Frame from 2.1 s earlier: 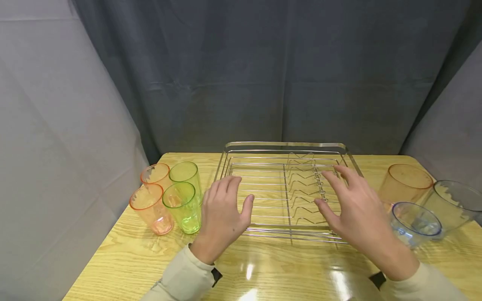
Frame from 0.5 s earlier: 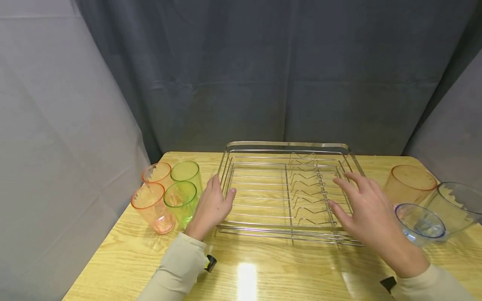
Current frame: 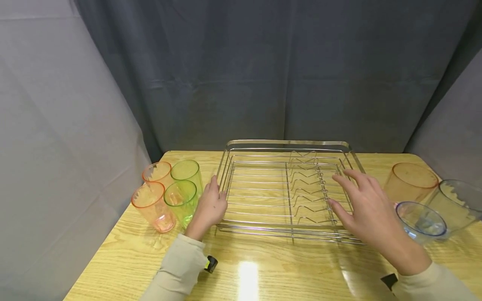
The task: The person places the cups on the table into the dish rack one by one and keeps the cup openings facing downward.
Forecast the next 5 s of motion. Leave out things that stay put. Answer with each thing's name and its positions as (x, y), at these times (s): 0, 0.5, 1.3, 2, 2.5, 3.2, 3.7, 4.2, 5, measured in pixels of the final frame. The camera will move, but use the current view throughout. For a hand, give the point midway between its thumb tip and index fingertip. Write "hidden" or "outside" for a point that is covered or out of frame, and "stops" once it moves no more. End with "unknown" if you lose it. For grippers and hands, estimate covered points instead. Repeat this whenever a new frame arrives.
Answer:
short blue plastic cup: (418, 224) (418, 224) (418, 224) (418, 224) (418, 224) (404, 223) (404, 223) (402, 225) (400, 227)
right hand: (336, 189) (346, 191) (384, 192) (425, 203) (420, 202) (403, 211) (403, 213) (400, 212) (393, 215)

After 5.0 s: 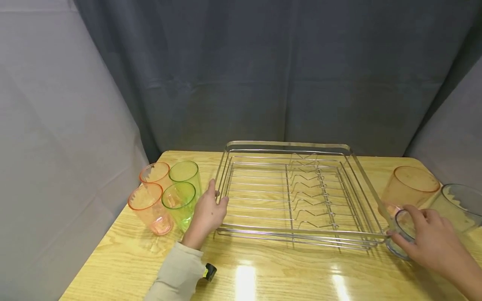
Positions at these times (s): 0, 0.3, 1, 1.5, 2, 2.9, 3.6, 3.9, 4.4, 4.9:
short blue plastic cup: (405, 233) (405, 233) (417, 226) (422, 217) (416, 207) (360, 209) (337, 209) (338, 211) (329, 208) (316, 210)
left hand: (227, 185) (227, 184) (228, 184) (227, 184) (228, 184) (229, 185) (228, 185) (227, 184) (240, 183) (285, 207)
right hand: (395, 220) (395, 221) (409, 208) (425, 203) (422, 188) (365, 199) (338, 199) (337, 201) (332, 197) (324, 193)

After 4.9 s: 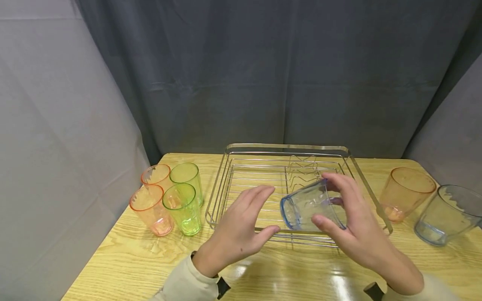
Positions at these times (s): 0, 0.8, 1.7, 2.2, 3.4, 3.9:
short blue plastic cup: (312, 207) (303, 209) (279, 208) (268, 201) (295, 156) (307, 155)
left hand: (283, 206) (287, 211) (274, 211) (263, 204) (291, 154) (305, 149)
right hand: (321, 193) (315, 192) (337, 188) (362, 187) (366, 190) (367, 190)

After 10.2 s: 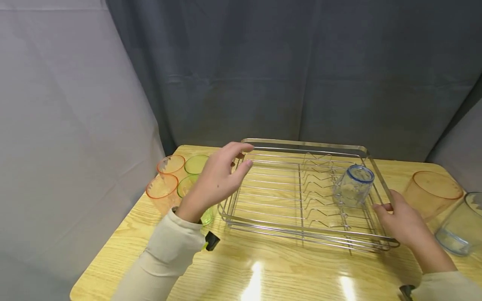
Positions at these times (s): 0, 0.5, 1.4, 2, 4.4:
left hand: (260, 156) (249, 173) (239, 179) (235, 181) (236, 183)
right hand: (386, 192) (386, 193) (385, 193) (385, 193) outside

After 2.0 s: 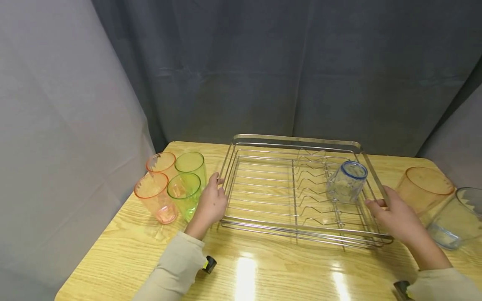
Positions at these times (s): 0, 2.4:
right hand: (379, 189) (478, 187)

